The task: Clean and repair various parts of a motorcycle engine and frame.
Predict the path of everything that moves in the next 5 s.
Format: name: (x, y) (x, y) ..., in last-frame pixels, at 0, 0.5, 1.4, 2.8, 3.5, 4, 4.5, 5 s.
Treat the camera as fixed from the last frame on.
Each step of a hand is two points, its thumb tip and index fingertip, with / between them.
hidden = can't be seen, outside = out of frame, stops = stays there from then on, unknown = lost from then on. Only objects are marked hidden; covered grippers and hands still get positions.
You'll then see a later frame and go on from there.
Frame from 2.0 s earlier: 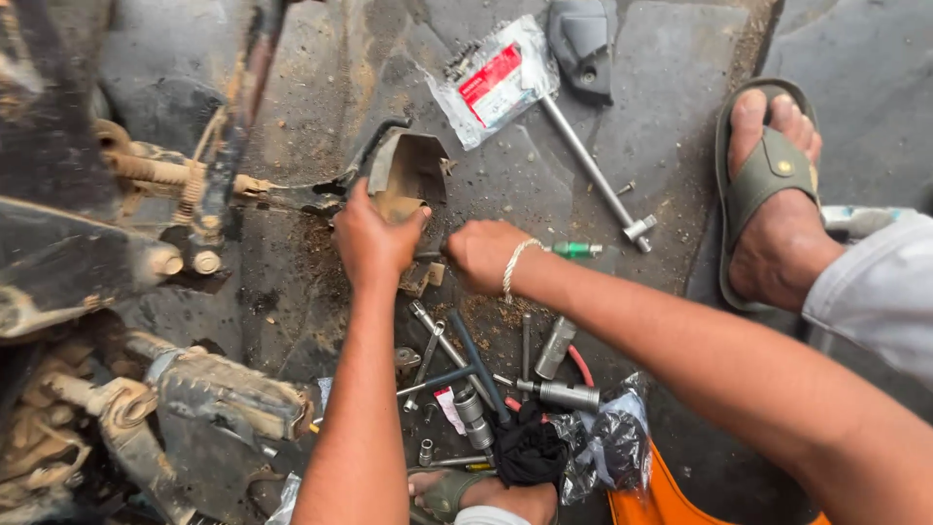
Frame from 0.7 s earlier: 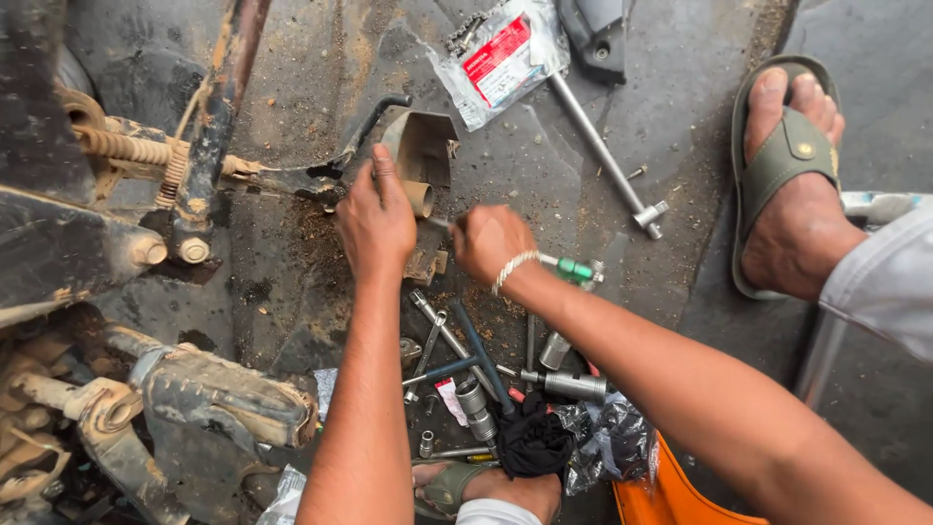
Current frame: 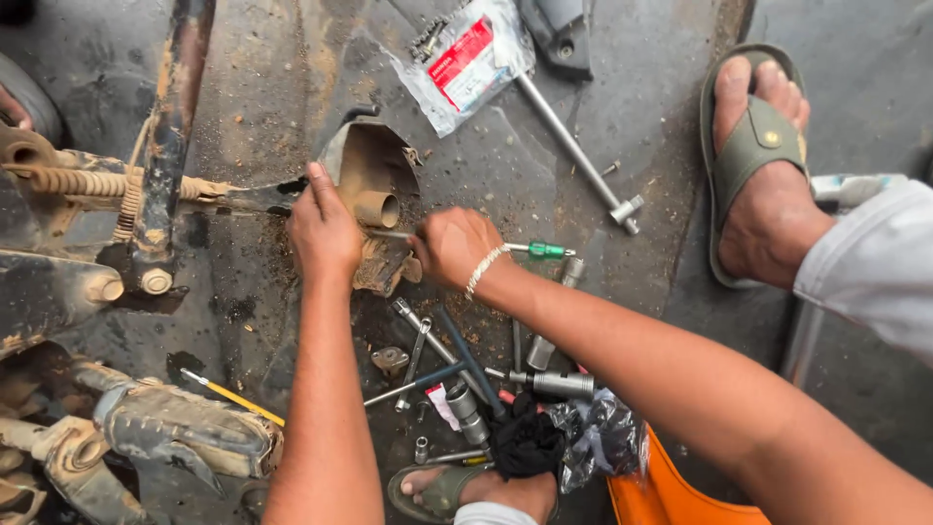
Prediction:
dirty metal sprocket cover: (373, 197) (374, 193) (376, 188) (375, 186) (379, 196) (384, 181) stops
long steel screwdriver with green handle: (469, 244) (454, 280) (481, 235) (507, 253) (496, 274) (526, 243) (511, 260) (502, 276)
left hand: (314, 162)/(335, 183) (317, 160)/(337, 180) (331, 164)/(345, 178) (378, 157)/(348, 167) (370, 157)/(346, 171) (380, 150)/(352, 155) (399, 187)/(356, 158) (400, 190)/(358, 160)
right hand: (411, 238)/(425, 241) (400, 249)/(408, 254) (412, 255)/(425, 251) (436, 258)/(463, 267) (417, 291)/(446, 292) (450, 241)/(475, 247) (434, 267)/(460, 269) (419, 269)/(441, 275)

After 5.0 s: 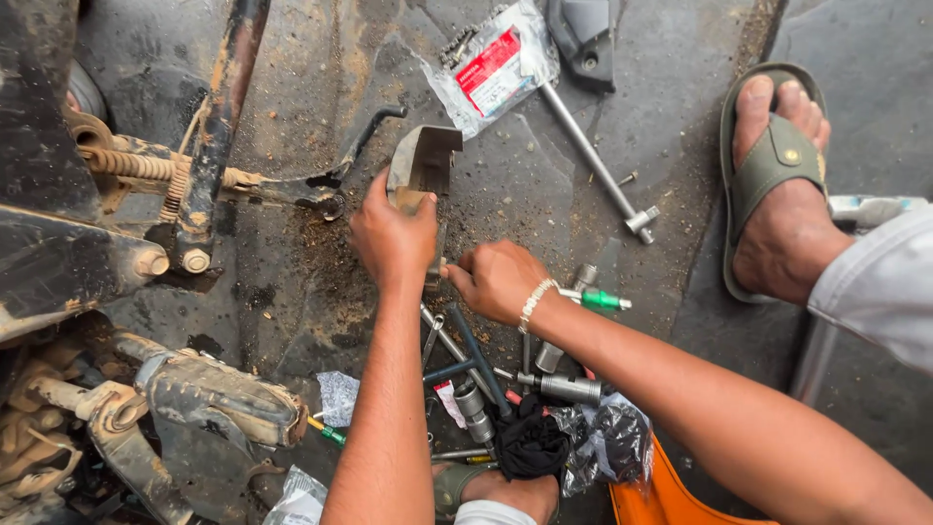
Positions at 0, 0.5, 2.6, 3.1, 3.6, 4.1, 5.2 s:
dirty metal sprocket cover: (421, 194) (413, 207) (436, 179) (430, 190) (429, 201) (449, 327) (435, 114)
long steel screwdriver with green handle: (528, 287) (551, 298) (579, 279) stops
left hand: (435, 199)/(397, 169) (424, 204)/(387, 185) unknown
right hand: (450, 276)/(470, 283) (479, 295)/(499, 297) (533, 188)/(495, 146) (524, 201)/(474, 169) (531, 199)/(504, 155) (529, 260)/(525, 253) (566, 424)/(567, 409)

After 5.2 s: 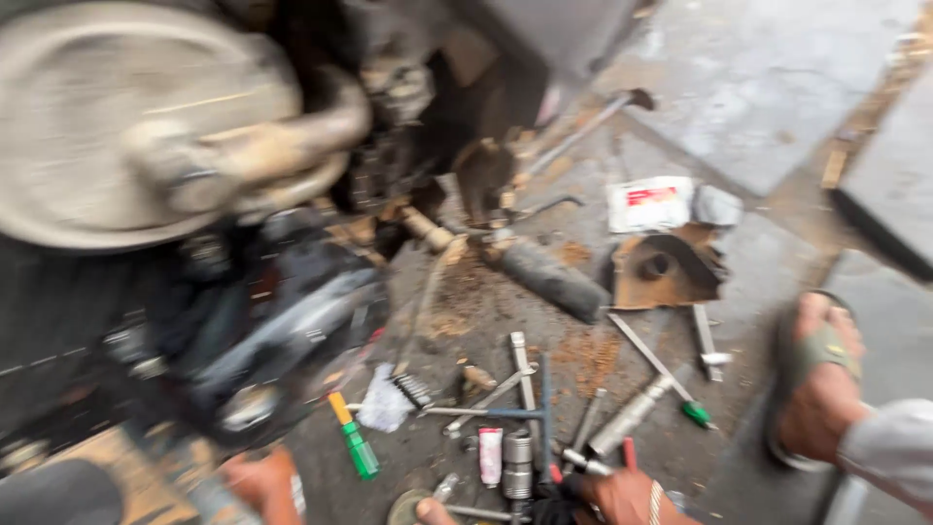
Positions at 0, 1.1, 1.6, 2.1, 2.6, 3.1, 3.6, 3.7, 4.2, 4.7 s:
long steel screwdriver with green handle: (660, 369) (697, 353) (706, 361) (689, 338) (690, 348) (691, 371) (679, 358) (691, 338) (892, 316) (877, 325)
curved metal chain guide: hidden (558, 340) (594, 341) (598, 346) (600, 346) (598, 342) (587, 342) (587, 345) (602, 350) (605, 345)
left hand: (276, 448)/(239, 461) (560, 392)/(561, 399) (566, 343)/(554, 317) (586, 349)/(562, 317) (584, 349)/(560, 318) (582, 348)/(558, 316) (573, 351)/(552, 318) (576, 352)/(555, 320) (588, 355)/(565, 324) (588, 354)/(568, 323)
right hand: (592, 506)/(593, 493) (696, 348)/(695, 348) (693, 352)/(697, 347) (690, 343)/(669, 305) (692, 359)/(667, 320) (687, 376)/(660, 338) (676, 357)/(660, 323) (699, 331)/(694, 298) (896, 281)/(893, 289) (860, 311)/(861, 306)

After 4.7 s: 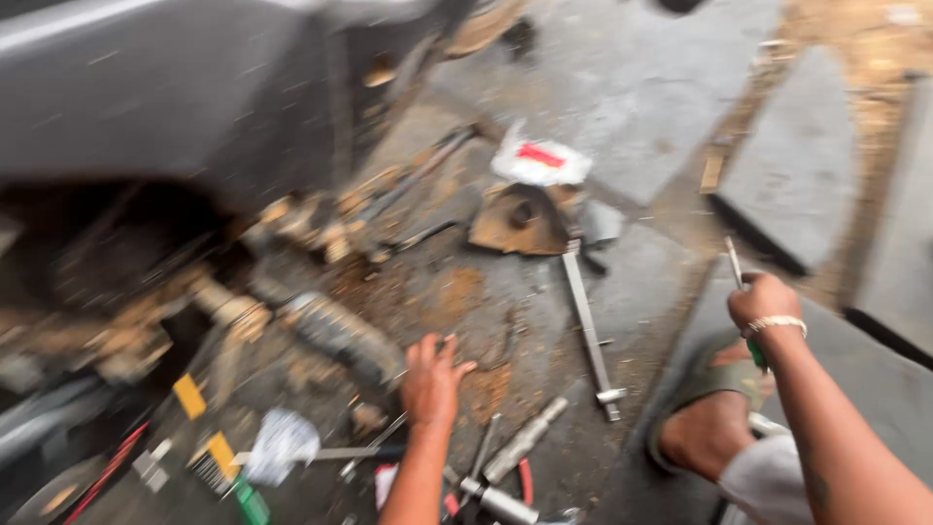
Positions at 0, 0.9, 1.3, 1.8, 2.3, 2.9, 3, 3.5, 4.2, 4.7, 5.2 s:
long steel screwdriver with green handle: (748, 306) (572, 359) (582, 366) (565, 385) (549, 337) (544, 343) (550, 340) (540, 335) (520, 379) (468, 448) (486, 444)
curved metal chain guide: (500, 354) (490, 353) (492, 356) (490, 353) (475, 301) (471, 310) (461, 333) (361, 374) (377, 384) (357, 412) (372, 403)
left hand: (471, 369)/(452, 340) (464, 364)/(443, 337) (465, 366)/(443, 337) (455, 364)/(448, 337) (454, 333)/(447, 334) (443, 338)/(451, 350) (450, 355)/(449, 372) (300, 422)/(318, 426) (301, 413)/(310, 428) (288, 428)/(288, 444) (304, 427)/(307, 445)
right hand: (727, 296)/(730, 290) (567, 373)/(548, 344) (578, 371)/(564, 342) (563, 393)/(549, 354) (548, 344)/(533, 311) (538, 346)/(528, 318) (538, 341)/(531, 317) (528, 335)/(531, 326) (480, 380)/(441, 344) (450, 454)/(421, 407) (459, 454)/(434, 413)

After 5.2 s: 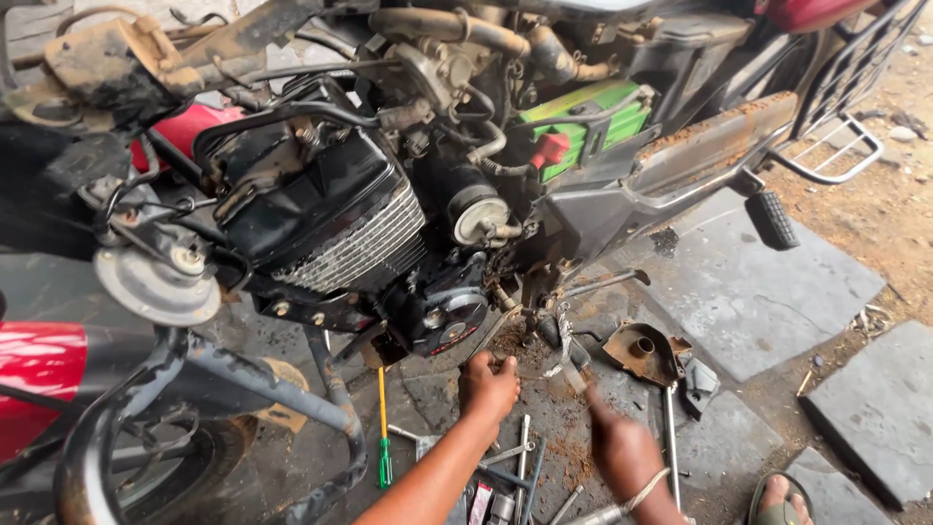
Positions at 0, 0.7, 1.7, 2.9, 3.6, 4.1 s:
long steel screwdriver with green handle: (612, 423) (584, 446) (598, 444) (613, 433) (613, 442) (611, 424)
curved metal chain guide: (557, 363) (566, 358) (570, 353) (557, 332) stops
left hand: (514, 361)/(507, 375) (522, 363)/(524, 376) (524, 361)/(529, 377) (536, 366)/(536, 382) (543, 375)/(541, 389) (532, 378)/(522, 375)
right hand: (592, 424)/(584, 391) (568, 438)/(566, 406) (576, 432)/(573, 400) (603, 399)/(603, 384) (612, 409)/(616, 392) (605, 391)/(612, 367)

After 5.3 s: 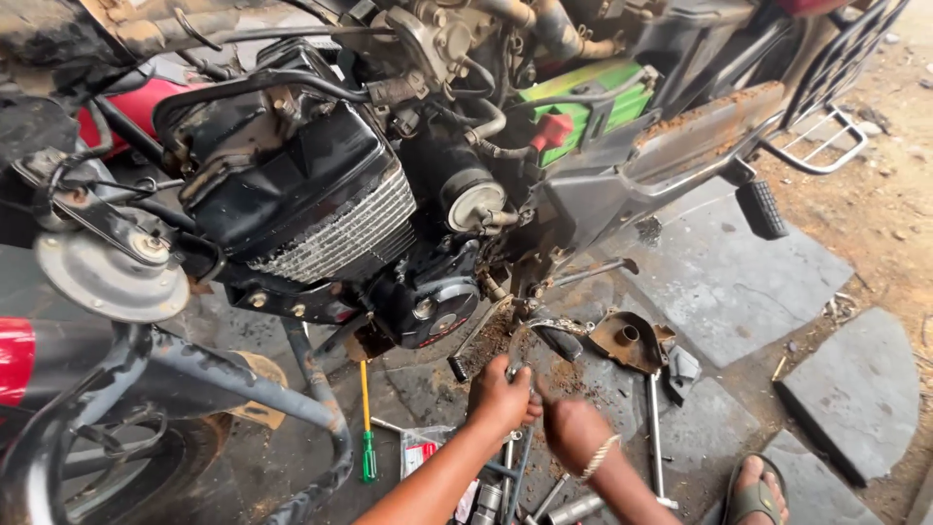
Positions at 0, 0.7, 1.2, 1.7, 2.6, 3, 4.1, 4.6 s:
long steel screwdriver with green handle: (571, 435) (604, 417) (586, 409) (593, 417) (608, 401) (617, 402) (637, 405) (598, 402)
right hand: (561, 409)/(559, 387) (591, 381)/(595, 351) (572, 371)/(571, 340) (583, 381)/(583, 347) (588, 368)/(585, 334) (599, 368)/(599, 332) (621, 360)/(615, 349) (581, 380)/(579, 351)

